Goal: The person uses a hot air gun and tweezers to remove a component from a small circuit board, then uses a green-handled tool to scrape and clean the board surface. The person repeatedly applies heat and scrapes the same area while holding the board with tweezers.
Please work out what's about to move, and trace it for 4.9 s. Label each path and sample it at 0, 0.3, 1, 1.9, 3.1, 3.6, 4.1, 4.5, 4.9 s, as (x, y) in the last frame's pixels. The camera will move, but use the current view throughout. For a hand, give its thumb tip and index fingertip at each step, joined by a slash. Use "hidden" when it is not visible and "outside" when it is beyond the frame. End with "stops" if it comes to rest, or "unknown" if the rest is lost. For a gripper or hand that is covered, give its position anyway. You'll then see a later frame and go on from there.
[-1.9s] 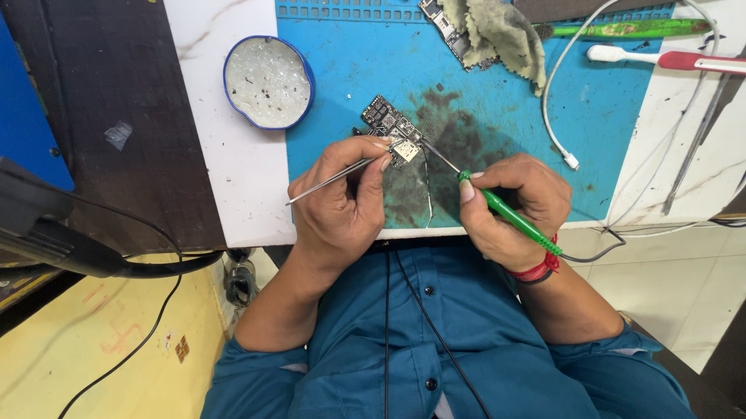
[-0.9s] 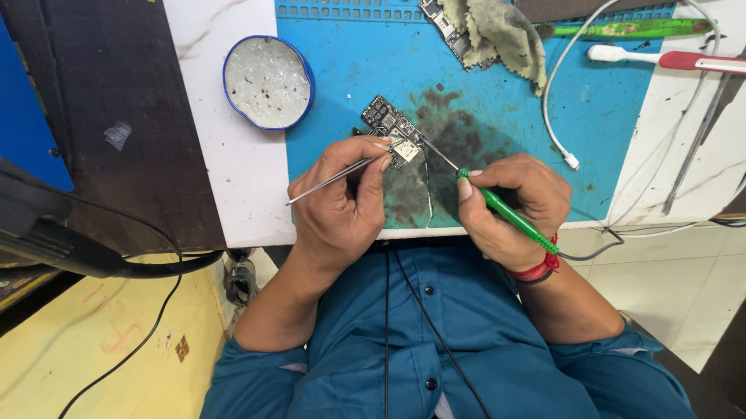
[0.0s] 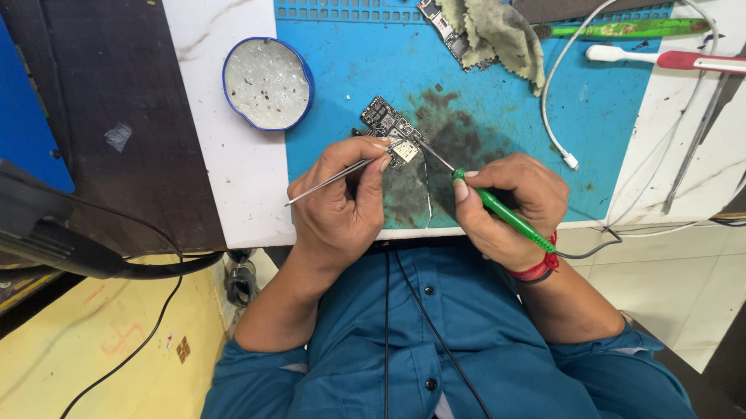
small black circuit board: (390, 132) (391, 131) (391, 131) (399, 131) (395, 127) (389, 135) (398, 153) (395, 164) (389, 154)
metal tweezers: (339, 176) (340, 175) (340, 175) (314, 172) (319, 153) (323, 155) (324, 156) (322, 166) (321, 164)
green-handled soldering iron: (483, 194) (483, 194) (483, 194) (461, 146) (470, 127) (451, 121) (464, 125) (474, 139) (480, 151)
left hand: (382, 155)/(374, 145) (382, 155)/(375, 145) (383, 155)/(376, 147) (365, 159)/(350, 143) (362, 142)/(350, 127) (361, 139)/(346, 123) (363, 146)/(355, 137) (362, 155)/(350, 144) (360, 149)/(350, 140)
right hand: (464, 181)/(476, 178) (464, 181)/(476, 178) (468, 181)/(479, 178) (414, 169)/(439, 119) (435, 138)/(456, 85) (415, 140)/(428, 102) (439, 143)/(456, 93) (464, 136)/(476, 108) (461, 140)/(468, 134)

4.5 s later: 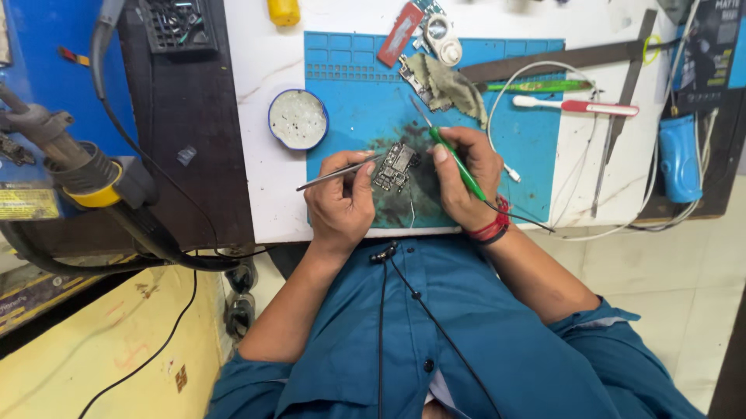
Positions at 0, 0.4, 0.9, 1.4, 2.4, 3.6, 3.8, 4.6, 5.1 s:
green-handled soldering iron: (449, 150) (454, 160) (451, 177) stops
right hand: (441, 148)/(448, 129) (440, 153)/(444, 149) (435, 167)/(441, 168) stops

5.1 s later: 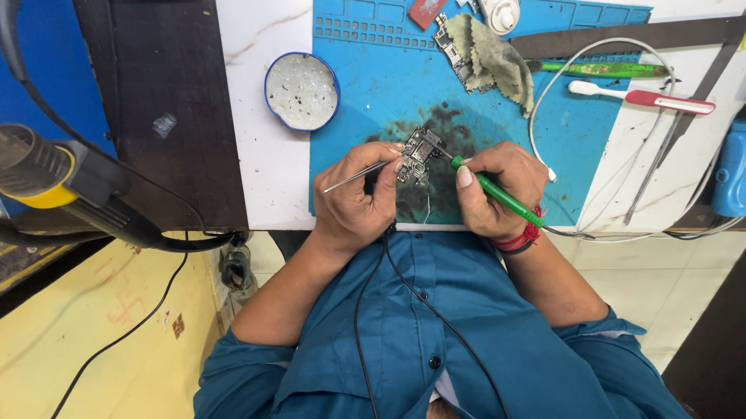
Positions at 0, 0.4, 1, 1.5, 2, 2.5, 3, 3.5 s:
small black circuit board: (416, 156) (417, 156) (417, 156) (416, 155) (417, 155) (417, 155) (425, 161) (439, 172)
green-handled soldering iron: (483, 182) (482, 183) (482, 182) (480, 182) (480, 183) (480, 183) (500, 177) (588, 235)
left hand: (398, 158)/(389, 152) (398, 158)/(389, 152) (397, 158)/(390, 152) (397, 158)/(390, 152) (397, 158)/(390, 152) (397, 157)/(390, 151) (401, 165)/(392, 152) (404, 175)/(398, 161)
right hand: (463, 165)/(472, 168) (463, 164)/(472, 168) (463, 165)/(472, 167) (462, 166)/(471, 168) (461, 166)/(469, 168) (464, 166)/(472, 168) (488, 164)/(494, 167) (575, 203)/(572, 207)

